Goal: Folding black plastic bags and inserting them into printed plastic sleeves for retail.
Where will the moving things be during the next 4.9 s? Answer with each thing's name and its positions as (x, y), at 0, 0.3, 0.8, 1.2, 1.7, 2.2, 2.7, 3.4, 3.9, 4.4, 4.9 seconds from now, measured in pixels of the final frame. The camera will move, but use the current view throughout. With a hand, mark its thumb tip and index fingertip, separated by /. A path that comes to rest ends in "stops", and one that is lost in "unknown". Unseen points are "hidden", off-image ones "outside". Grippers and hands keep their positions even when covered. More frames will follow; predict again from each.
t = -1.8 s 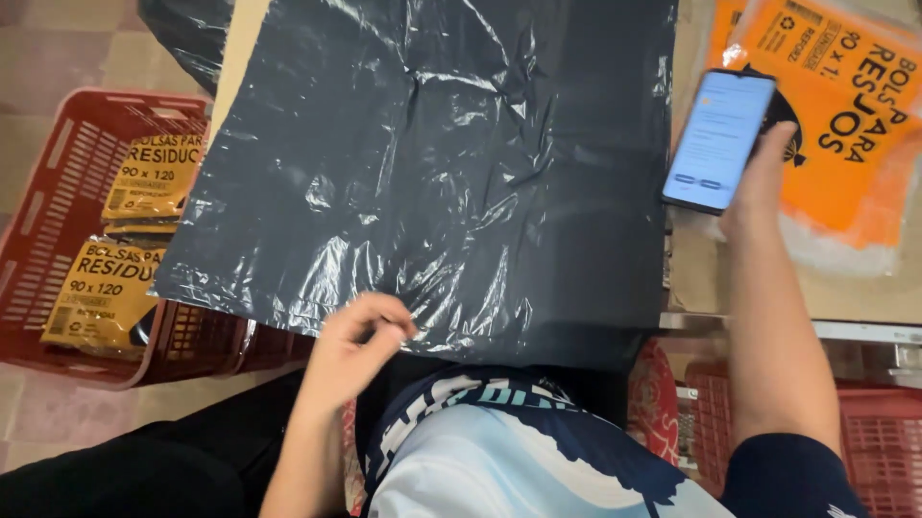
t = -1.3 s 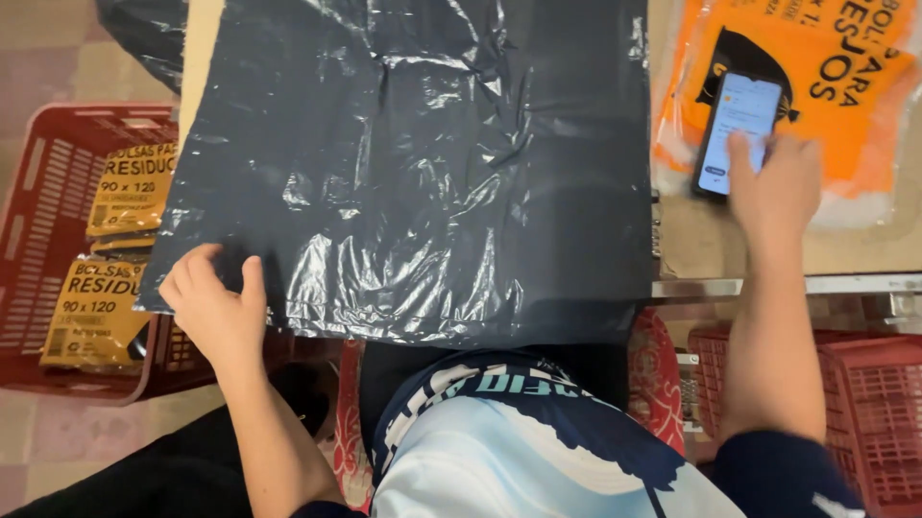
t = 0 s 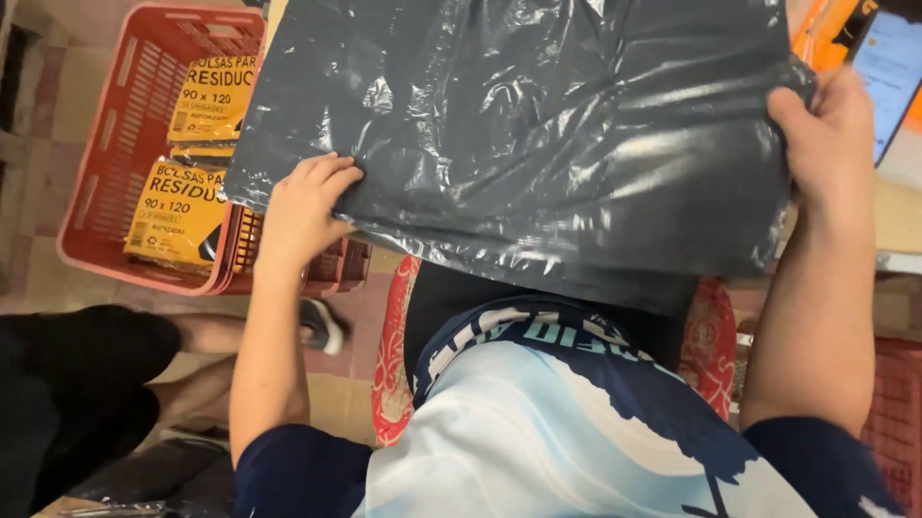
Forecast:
stack of black plastic bags: (519, 122) (528, 92) (523, 59) (522, 73) (515, 144) outside outside (517, 15) (516, 29) (526, 45) (516, 80)
left hand: (351, 224)/(358, 173) (313, 107)/(325, 104) (438, 187)/(390, 134) (273, 148)/(287, 145) unknown
right hand: (772, 103)/(796, 89) (568, 269)/(597, 158) (695, 84)/(700, 92) (708, 201)/(691, 176) (860, 331)/(855, 346) unknown

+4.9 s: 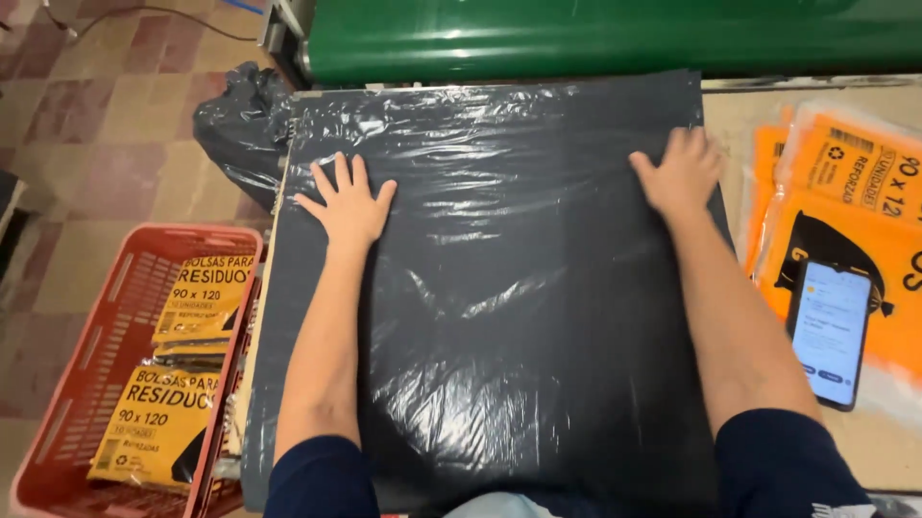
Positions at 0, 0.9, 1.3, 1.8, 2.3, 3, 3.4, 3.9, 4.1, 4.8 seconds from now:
black smartphone: (830, 332) (830, 332) (830, 332) (830, 332) (830, 332) (830, 332) (830, 332) (835, 326) (898, 369) outside
stack of black plastic bags: (497, 295) (523, 340) (510, 339) (527, 350) (507, 259) (510, 294) (508, 294) (492, 299) (483, 294) (481, 295)
left hand: (397, 185)/(364, 159) (377, 230)/(364, 193) (262, 247)/(255, 222) (343, 224)/(338, 203) (233, 205)/(228, 207) (489, 279)/(478, 233) (332, 304)/(300, 263) (343, 380)/(337, 364) (333, 378)/(333, 363) (329, 374)/(329, 364)
right hand: (631, 155)/(670, 132) (720, 222)/(719, 225) (764, 260)/(706, 256) (640, 218)/(638, 196) unknown

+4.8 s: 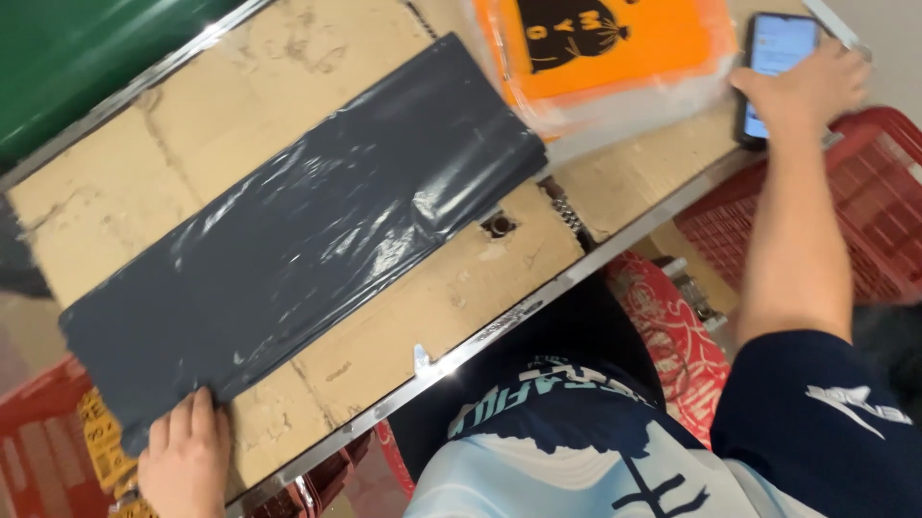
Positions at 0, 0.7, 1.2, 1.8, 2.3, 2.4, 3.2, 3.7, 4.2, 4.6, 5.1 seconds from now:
stack of black plastic bags: (310, 242) (393, 276) (460, 178) (454, 195) (475, 226) (476, 247) (511, 254) (506, 243) (491, 46) (486, 26) (513, 275)
orange printed plastic sleeve: (612, 36) (612, 36) (612, 36) (612, 36) (612, 36) (612, 36) outside outside (307, 211) (179, 295) (195, 296)
orange printed plastic sleeve: hidden hidden hidden hidden hidden hidden hidden outside (428, 163) stops
left hand: (211, 400)/(204, 393) (397, 480)/(380, 476) (337, 259)/(353, 268) (342, 254)/(336, 266) (403, 195)/(410, 166) (432, 207)/(439, 183) (563, 39)/(562, 46) outside (252, 364)/(253, 347) (294, 344)/(297, 341) (292, 325)/(304, 335)
right hand: (734, 76)/(840, 44) (410, 434)/(385, 404) (498, 219)/(467, 243) (517, 271)/(520, 260) (547, 207)/(575, 114) (556, 213)/(563, 88) (575, 236)/(567, 246) (589, 221)/(575, 199) (520, 103)/(525, 66) (586, 58)/(577, 34) (584, 263)/(582, 234)

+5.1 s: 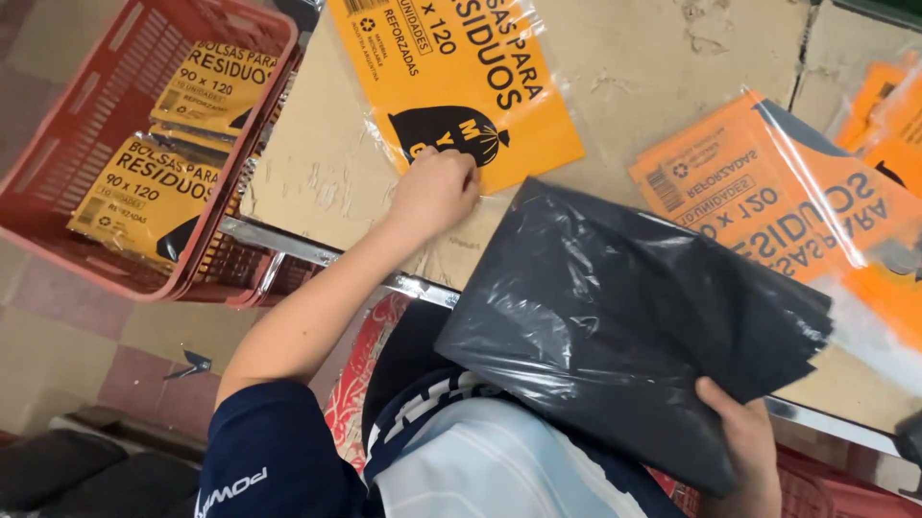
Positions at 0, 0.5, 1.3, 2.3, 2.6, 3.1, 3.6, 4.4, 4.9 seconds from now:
stack of black plastic bags: (627, 324) (603, 323) (516, 252) (527, 349) (537, 372) (531, 244) hidden hidden hidden
orange printed plastic sleeve: (461, 79) (461, 84) (451, 56) (519, 196) (537, 229) (530, 132) (358, 136) (227, 71) (227, 71)
orange printed plastic sleeve: (764, 201) (764, 201) (764, 201) (764, 201) (764, 201) (764, 201) (764, 201) (728, 204) (837, 215)
left hand: (472, 176)/(468, 191) (472, 169)/(470, 170) (384, 182)/(382, 168) (411, 348)/(436, 311) (424, 366)/(438, 329) (476, 294)/(448, 233) (264, 200)/(226, 168) outside (659, 213)/(717, 106)
right hand: (703, 377)/(711, 357) (681, 368)/(680, 352) (604, 406)/(571, 386) (629, 320)/(632, 326) (631, 353)/(622, 346) (602, 248)/(581, 256) (609, 248)/(600, 249) (695, 273)/(702, 256) (862, 312)/(862, 300)

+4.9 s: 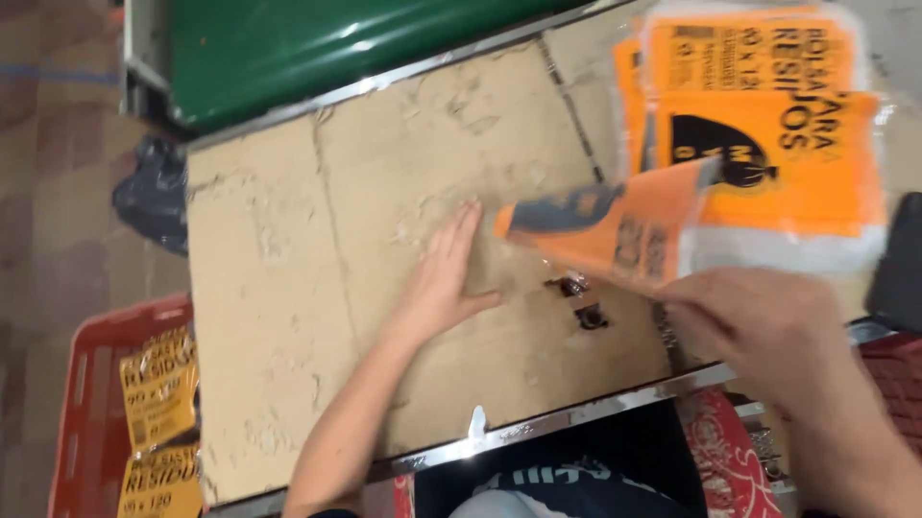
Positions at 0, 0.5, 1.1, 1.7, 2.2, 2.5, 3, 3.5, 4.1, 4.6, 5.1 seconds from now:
orange printed plastic sleeve: (619, 223) (770, 115) (756, 136) (739, 131) stops
left hand: (504, 298)/(478, 207) (646, 131)/(627, 150) (629, 122)/(614, 117) (347, 210)/(346, 204) (351, 206)/(353, 207) stops

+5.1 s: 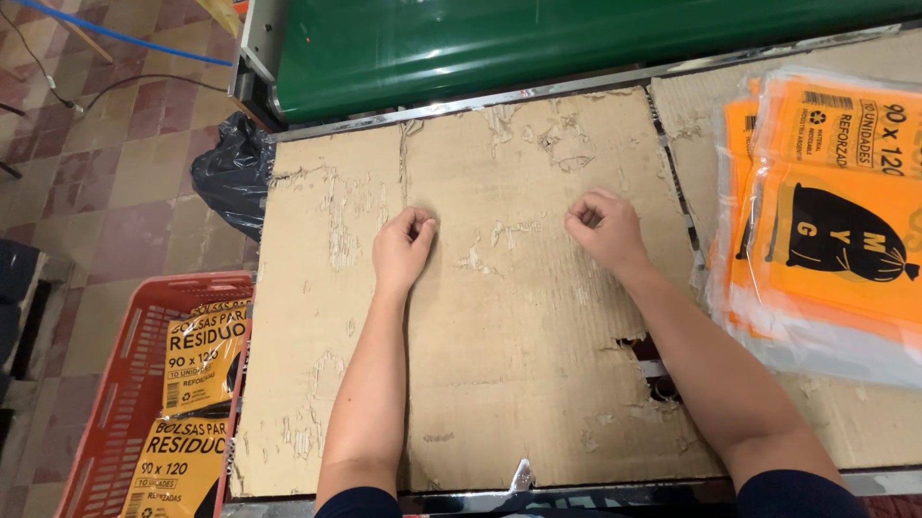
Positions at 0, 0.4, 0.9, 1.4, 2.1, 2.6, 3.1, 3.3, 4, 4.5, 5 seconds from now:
stack of black plastic bags: outside outside outside (478, 37) (398, 274) (478, 356) (483, 217) (487, 234) (503, 283) (507, 282) (493, 277)
left hand: (432, 225)/(432, 226) (429, 221)/(430, 221) (466, 115)/(462, 123) (411, 98)/(427, 111) (235, 428)/(234, 347) (219, 151)/(219, 120) (278, 363)/(242, 379) (265, 380)/(260, 398) (379, 386)/(356, 362) (480, 259)/(472, 220) (490, 234)/(480, 189)
right hand: (569, 216)/(572, 223) (574, 214)/(574, 218) (589, 211)/(588, 215) (615, 183)/(624, 171) (762, 292)/(728, 287) (872, 511)/(875, 511) (725, 313)/(751, 270) (739, 357)/(763, 317) (629, 409)/(631, 361) (614, 168)/(639, 130) (631, 77)/(654, 62)

